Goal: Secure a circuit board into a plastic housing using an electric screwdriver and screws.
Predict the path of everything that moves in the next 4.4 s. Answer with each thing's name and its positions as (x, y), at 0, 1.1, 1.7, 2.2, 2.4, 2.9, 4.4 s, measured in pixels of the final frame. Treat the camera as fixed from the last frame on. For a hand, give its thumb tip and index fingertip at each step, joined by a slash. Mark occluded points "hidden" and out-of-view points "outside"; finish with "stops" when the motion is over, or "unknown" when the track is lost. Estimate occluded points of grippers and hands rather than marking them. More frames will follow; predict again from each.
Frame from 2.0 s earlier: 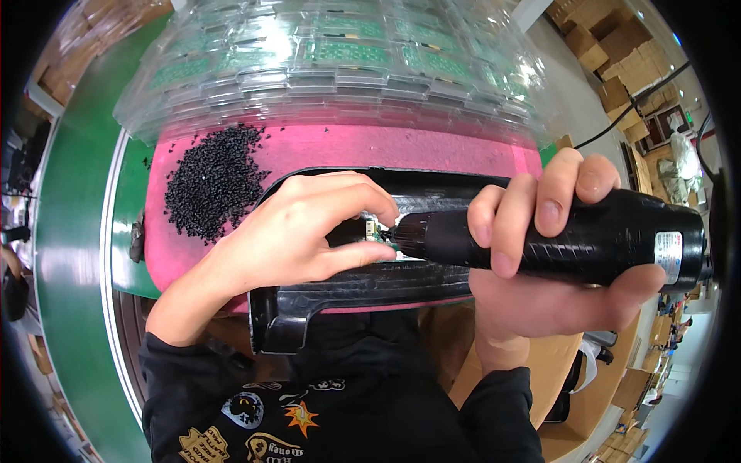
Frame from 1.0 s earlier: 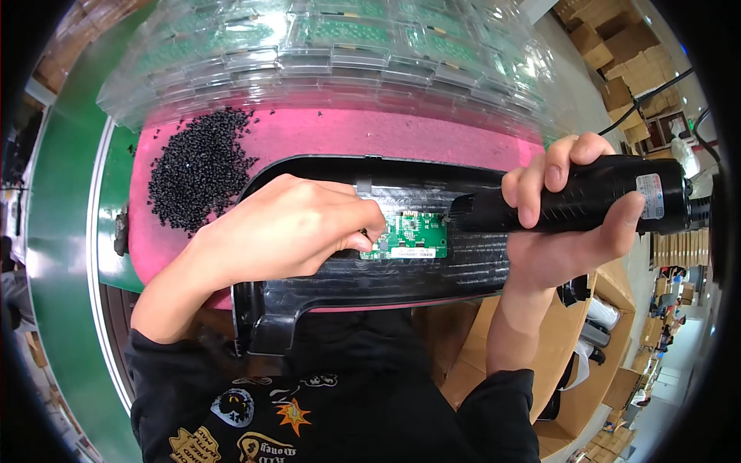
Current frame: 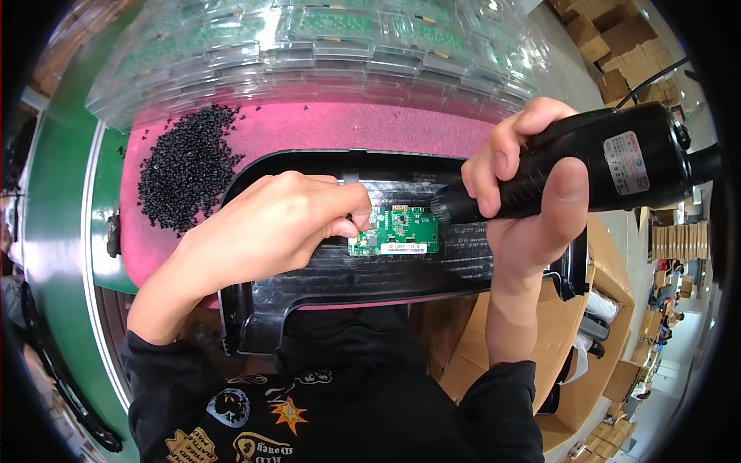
black electric screwdriver: (567, 168) (538, 296) (526, 290) (534, 297) stops
left hand: (346, 228)/(351, 219) (357, 224)/(363, 219) (368, 248)/(366, 227) (357, 228)/(363, 217) (361, 234)/(363, 219) (359, 228)/(377, 209) (348, 236)/(372, 221)
right hand: (575, 171)/(517, 116) (640, 422)/(653, 297) (623, 435)/(634, 278) (629, 437)/(647, 295) (630, 436)/(651, 299) (632, 435)/(649, 304) (620, 438)/(634, 283)

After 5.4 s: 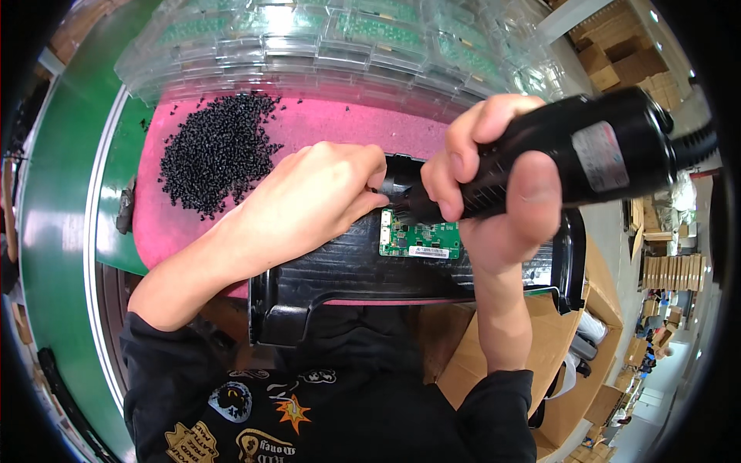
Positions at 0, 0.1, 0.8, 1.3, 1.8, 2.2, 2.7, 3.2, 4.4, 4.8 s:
black electric screwdriver: (538, 160) (535, 153) (567, 247) (560, 259) (560, 243) (544, 247) (553, 266) (591, 271) (570, 231) (568, 239)
left hand: (379, 196)/(365, 181) (378, 201)/(367, 185) (390, 231)/(391, 213) (384, 239)/(381, 212) (383, 207)/(380, 197) (391, 203)/(367, 198) (370, 238)/(375, 221) (385, 255)/(404, 217) (370, 244)/(395, 212) (376, 211)/(390, 190)
right hand: (545, 168)/(471, 118) (504, 163)/(462, 108) (672, 306)/(633, 220) (664, 335)/(635, 239) (654, 290)/(564, 185) (599, 322)/(511, 204) (585, 402)/(521, 223) (641, 373)/(615, 245) (626, 264)/(567, 198) (601, 276)/(546, 199)

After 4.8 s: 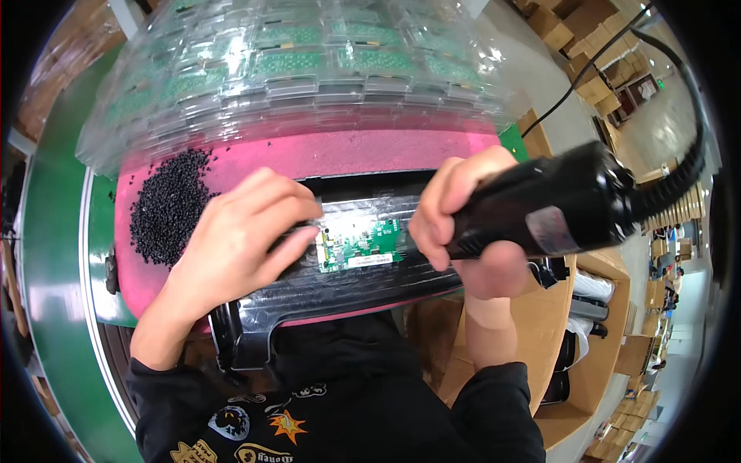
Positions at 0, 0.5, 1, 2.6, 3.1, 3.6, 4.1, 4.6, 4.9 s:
black electric screwdriver: (527, 211) (493, 171) (499, 184) (456, 138) stops
black plastic housing with circuit board: (365, 250) (367, 258) (362, 259) hidden hidden (40, 285) (40, 285) hidden hidden
black plastic housing: hidden hidden hidden (549, 357) (519, 347) (652, 342) (409, 265) (374, 254) (373, 253)
left hand: (305, 233)/(310, 212) (286, 217)/(282, 200) (285, 214)/(281, 196) unknown
right hand: (501, 257)/(446, 181) (506, 167)/(480, 154) (496, 195)/(480, 194) (619, 293)/(635, 291) (536, 361)/(534, 359) (652, 370)/(666, 360) (421, 217)/(450, 201) outside outside

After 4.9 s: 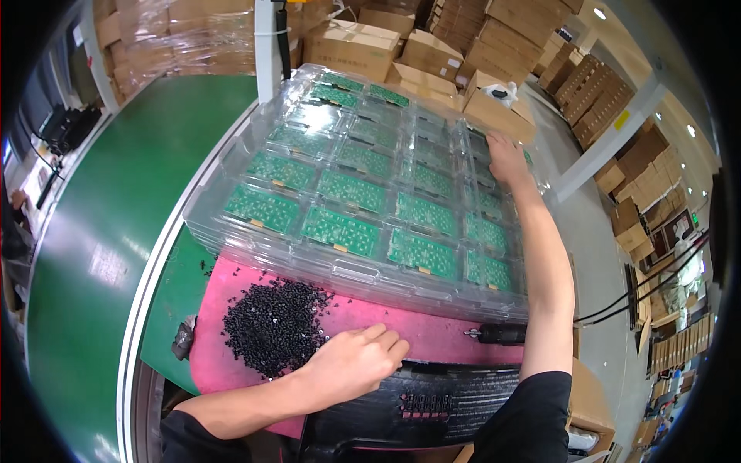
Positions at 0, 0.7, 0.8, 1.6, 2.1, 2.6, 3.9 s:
black electric screwdriver: (507, 335) (507, 335) (507, 335) (507, 335) (507, 335) (507, 335) (534, 385)
green circuit board: (500, 148) (424, 327) (422, 343) (430, 400) (421, 399) stops
left hand: (391, 366)/(386, 356) (399, 341)/(406, 304) (405, 352)/(421, 317) (394, 413)/(416, 381) (387, 411)/(409, 383) (396, 406)/(409, 379) (402, 386)/(411, 381)
right hand: (494, 160)/(487, 138) (476, 360)/(459, 327) (479, 374)/(465, 345) (453, 417)/(463, 384) (447, 417)/(454, 382) (459, 409)/(484, 373) (613, 403)/(596, 358)

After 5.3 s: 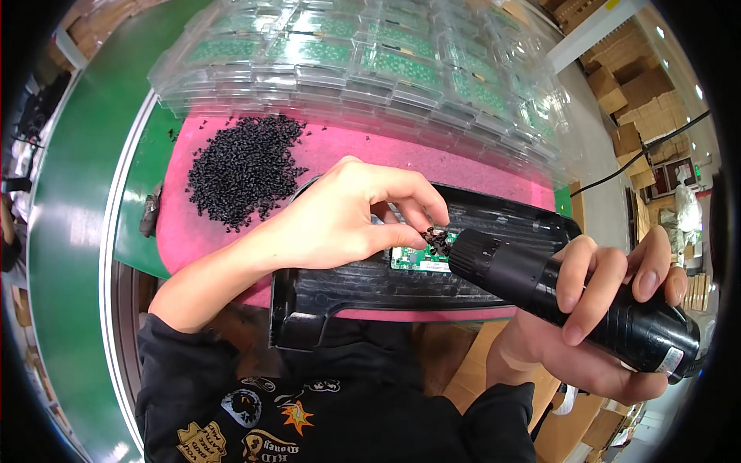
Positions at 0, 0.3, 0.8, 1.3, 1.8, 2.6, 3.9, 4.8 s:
black electric screwdriver: (567, 295) (594, 280) (581, 235) (577, 214) (574, 259) (567, 248) (533, 179) (555, 240)
left hand: (415, 240)/(438, 219) (408, 230)/(427, 219) (380, 239)/(409, 236) (371, 236)/(406, 235) (410, 243)/(428, 231) (413, 239)/(428, 214) (390, 211)/(382, 201) (407, 217)/(403, 215)
right hand: (641, 402)/(675, 290) (668, 348)/(658, 247) (651, 249)/(597, 190) (611, 219)/(563, 172) (677, 286)/(648, 221) (682, 275)/(650, 201) (502, 187)/(482, 134) (659, 261)/(608, 197)

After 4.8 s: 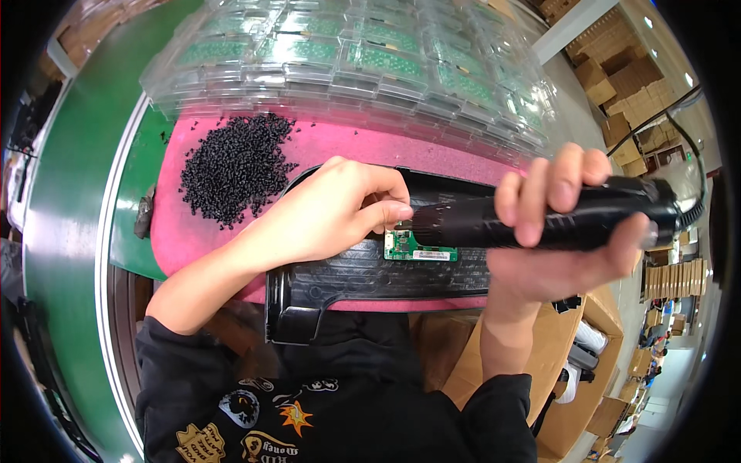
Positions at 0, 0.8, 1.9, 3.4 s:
black electric screwdriver: (544, 220) (567, 279) (509, 232) (572, 231)
left hand: (397, 207)/(393, 205) (405, 237)/(411, 218) (398, 208)/(381, 201) (379, 260)/(398, 215)
right hand: (650, 230)/(592, 170) (653, 366)/(646, 266) (519, 273)/(468, 194) (613, 242)/(555, 193)

